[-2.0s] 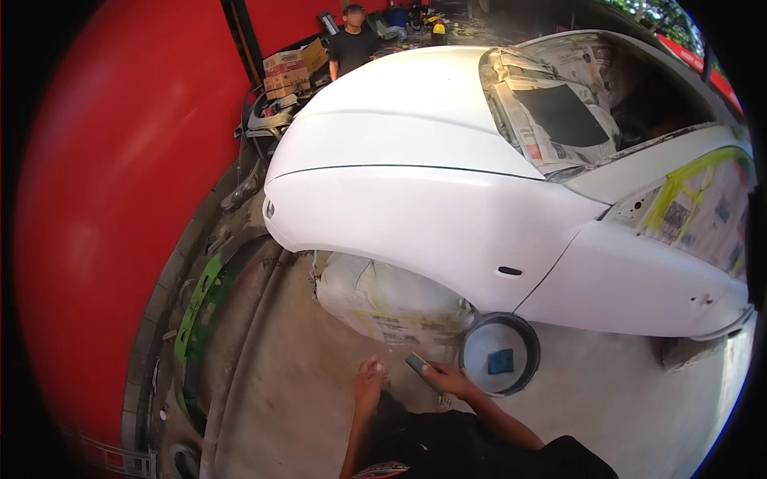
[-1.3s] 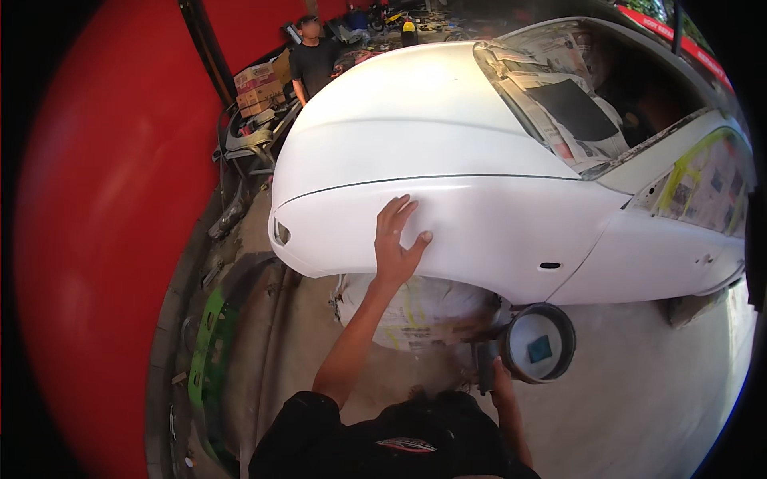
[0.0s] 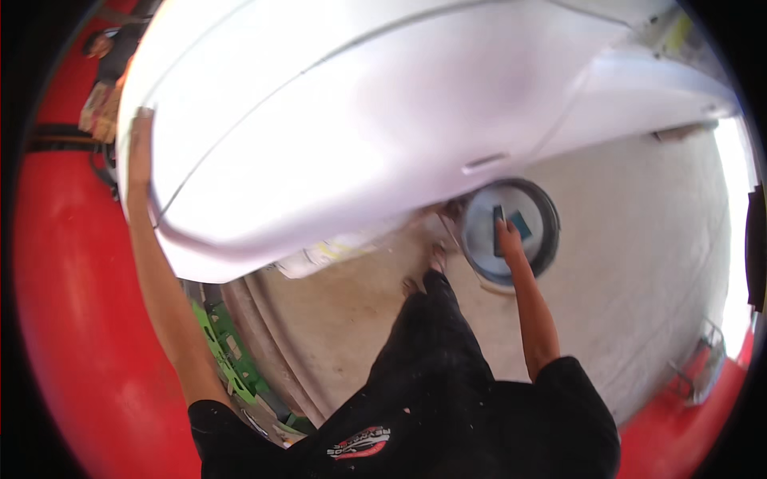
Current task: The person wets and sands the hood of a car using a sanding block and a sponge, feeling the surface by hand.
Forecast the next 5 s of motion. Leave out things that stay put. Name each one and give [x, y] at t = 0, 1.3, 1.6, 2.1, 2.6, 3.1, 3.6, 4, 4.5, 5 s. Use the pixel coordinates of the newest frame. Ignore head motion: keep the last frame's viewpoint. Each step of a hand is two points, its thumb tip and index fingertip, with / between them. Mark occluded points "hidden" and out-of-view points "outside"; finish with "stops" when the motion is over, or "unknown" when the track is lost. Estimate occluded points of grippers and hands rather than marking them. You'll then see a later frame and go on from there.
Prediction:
black and yellow sanding block: [499, 230] [534, 251] [636, 243] outside outside outside outside outside outside outside
left hand: [148, 121]/[144, 110] [170, 77]/[174, 66] [175, 65]/[172, 60] [169, 70]/[172, 65] [154, 102]/[153, 86] [150, 103]/[150, 95] [156, 109]/[157, 92] [133, 124]/[146, 103] [145, 115]/[151, 97] [123, 127]/[143, 104]
right hand: [497, 219]/[497, 220] [528, 256]/[533, 250] [648, 230]/[634, 226] outside outside outside outside outside outside outside

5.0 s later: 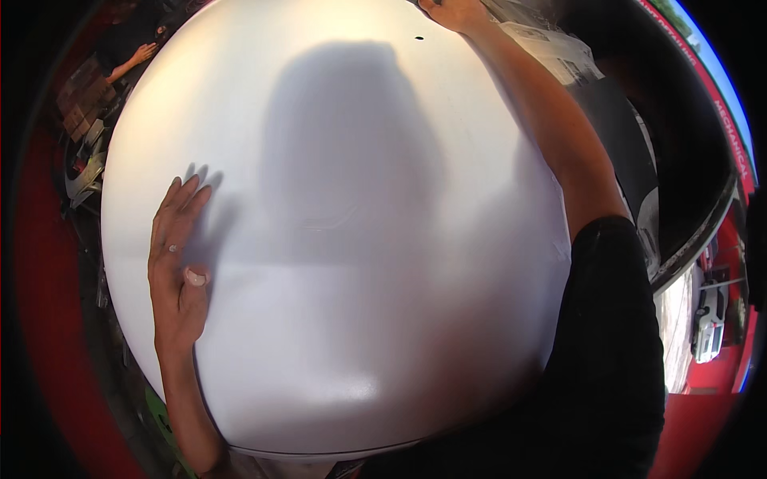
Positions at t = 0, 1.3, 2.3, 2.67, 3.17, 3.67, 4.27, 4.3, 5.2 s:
black and yellow sanding block: [421, 4] [384, 20] [366, 13] [479, 210] outside [506, 206] [424, 5] [407, 10] outside
left hand: [209, 254]/[214, 187] [207, 199]/[200, 173] [228, 216]/[216, 173] [205, 203]/[208, 169] [199, 241]/[198, 188] [208, 214]/[212, 176] [222, 226]/[216, 180] [224, 224]/[218, 180] [197, 245]/[194, 190]
right hand: [430, 0]/outside [383, 27]/[386, 15] [362, 20]/[367, 9] [475, 224]/[457, 188] outside [502, 223]/[491, 182] [409, 3]/outside [411, 10]/[419, 3] outside

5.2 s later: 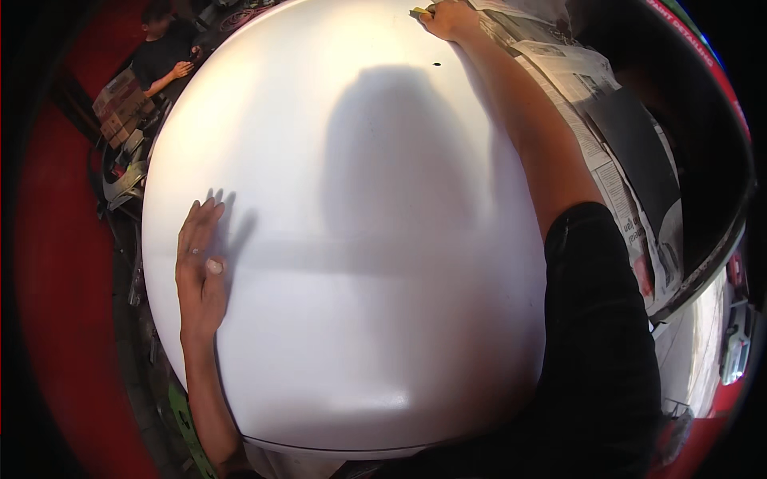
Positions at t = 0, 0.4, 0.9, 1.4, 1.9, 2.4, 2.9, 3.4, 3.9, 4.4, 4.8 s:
black and yellow sanding block: [423, 14] [495, 128] [471, 135] [444, 144] [374, 28] [361, 64] [397, 171] [354, 30] [351, 226] [323, 32] [377, 186]
left hand: [223, 251]/[222, 203] [233, 237]/[228, 197] [244, 256]/[239, 200] [239, 216]/[233, 190] [267, 242]/[254, 197] [242, 200]/[237, 180] [230, 207]/[232, 179] [199, 209]/[211, 189] [191, 210]/[221, 198] [203, 224]/[214, 196] [186, 206]/[213, 192]
right hand: [421, 14]/[434, 13] [492, 147]/[486, 115] [434, 23]/[444, 19] [448, 160]/[435, 128] [380, 34]/[381, 23] [365, 71]/[363, 55] [396, 174]/[378, 148] [347, 33]/[353, 27] [353, 239]/[340, 211] [322, 33]/[336, 28] [382, 203]/[366, 171]

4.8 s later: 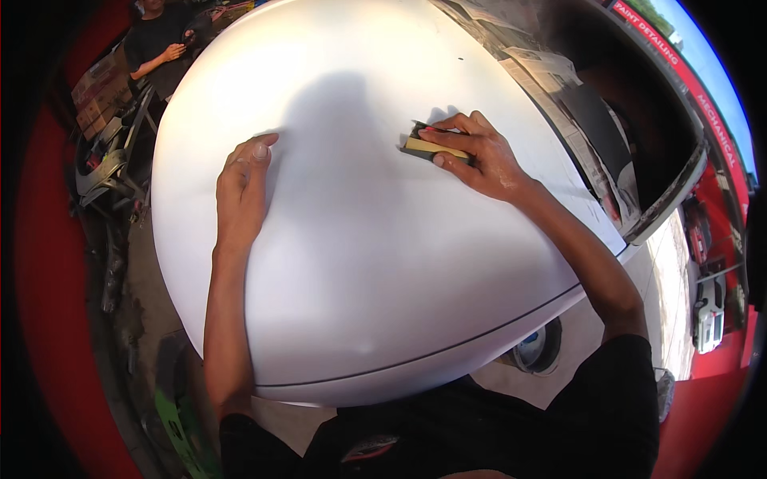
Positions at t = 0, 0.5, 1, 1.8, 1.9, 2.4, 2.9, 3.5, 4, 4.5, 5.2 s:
black and yellow sanding block: [433, 144] [438, 133] [443, 124] [401, 49] [421, 79] [429, 57] [416, 71] [418, 19] [460, 98] [430, 23] [520, 148]
left hand: [267, 141]/[277, 140] [272, 156]/[270, 143] [278, 154]/[285, 141] [293, 165]/[285, 146] [284, 161]/[279, 146] [303, 169]/[292, 145] [280, 156]/[274, 144] [274, 177]/[269, 149] [272, 160]/[271, 138] [307, 201]/[276, 136] [331, 194]/[295, 142]
right hand: [437, 156]/[424, 133] [392, 18]/[400, 18] [446, 139]/[438, 114] [408, 55]/[408, 44] [425, 88]/[420, 71] [438, 62]/[430, 50] [428, 80]/[421, 65] [420, 25]/[427, 26] [463, 110]/[456, 89] [431, 26]/[439, 23] [526, 153]/[519, 130]

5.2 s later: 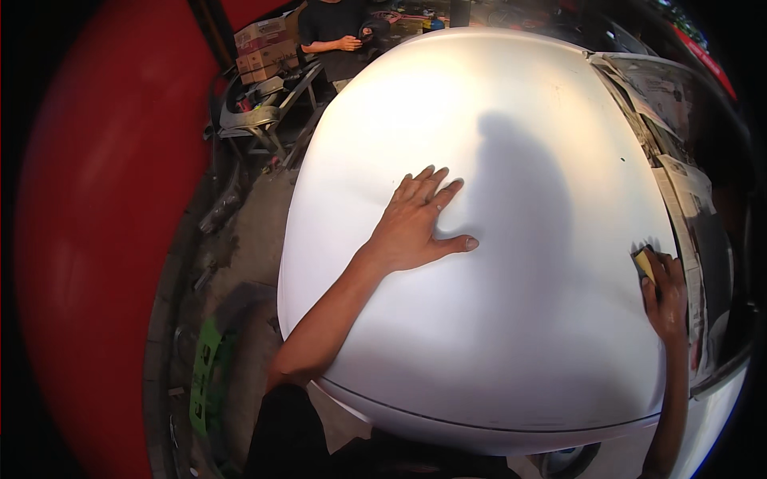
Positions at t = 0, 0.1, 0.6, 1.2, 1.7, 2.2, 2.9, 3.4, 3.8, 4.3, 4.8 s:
black and yellow sanding block: [646, 265] [644, 228] [613, 129] [636, 160] [622, 150] [612, 182] [556, 174] [544, 92] [539, 124] [537, 170] [525, 108]
left hand: [471, 246]/[455, 182] [476, 251]/[456, 184] [444, 207]/[428, 164] [471, 244]/[450, 182] [450, 204]/[430, 167] [463, 249]/[455, 189] [459, 207]/[445, 169] [472, 230]/[456, 182] [467, 196]/[454, 170] [448, 201]/[449, 176] [443, 196]/[437, 168]
right hand: [649, 272]/[651, 246] [649, 232]/[650, 209] [617, 133]/[620, 123] [642, 167]/[642, 151] [623, 158]/[625, 145] [615, 186]/[608, 164] [564, 186]/[558, 161] [548, 98]/[541, 87] [541, 130]/[536, 112] [540, 180]/[528, 157] [522, 115]/[521, 102]

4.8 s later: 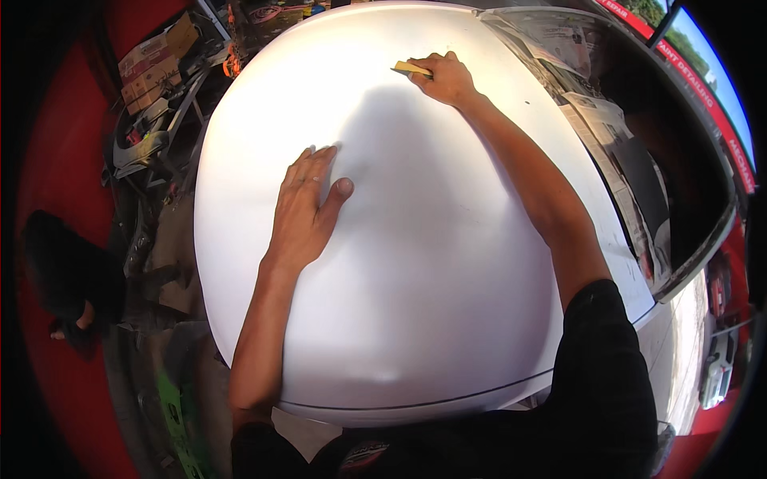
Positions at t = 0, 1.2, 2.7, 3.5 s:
black and yellow sanding block: [413, 69] [442, 122] [304, 202] [608, 248]
left hand: [344, 178]/[332, 150] [337, 169]/[332, 149] [189, 155]/[210, 133] [171, 167]/[186, 151]
right hand: [411, 77]/[409, 65] [446, 134]/[440, 114] [310, 206]/[301, 197] [601, 264]/[599, 233]

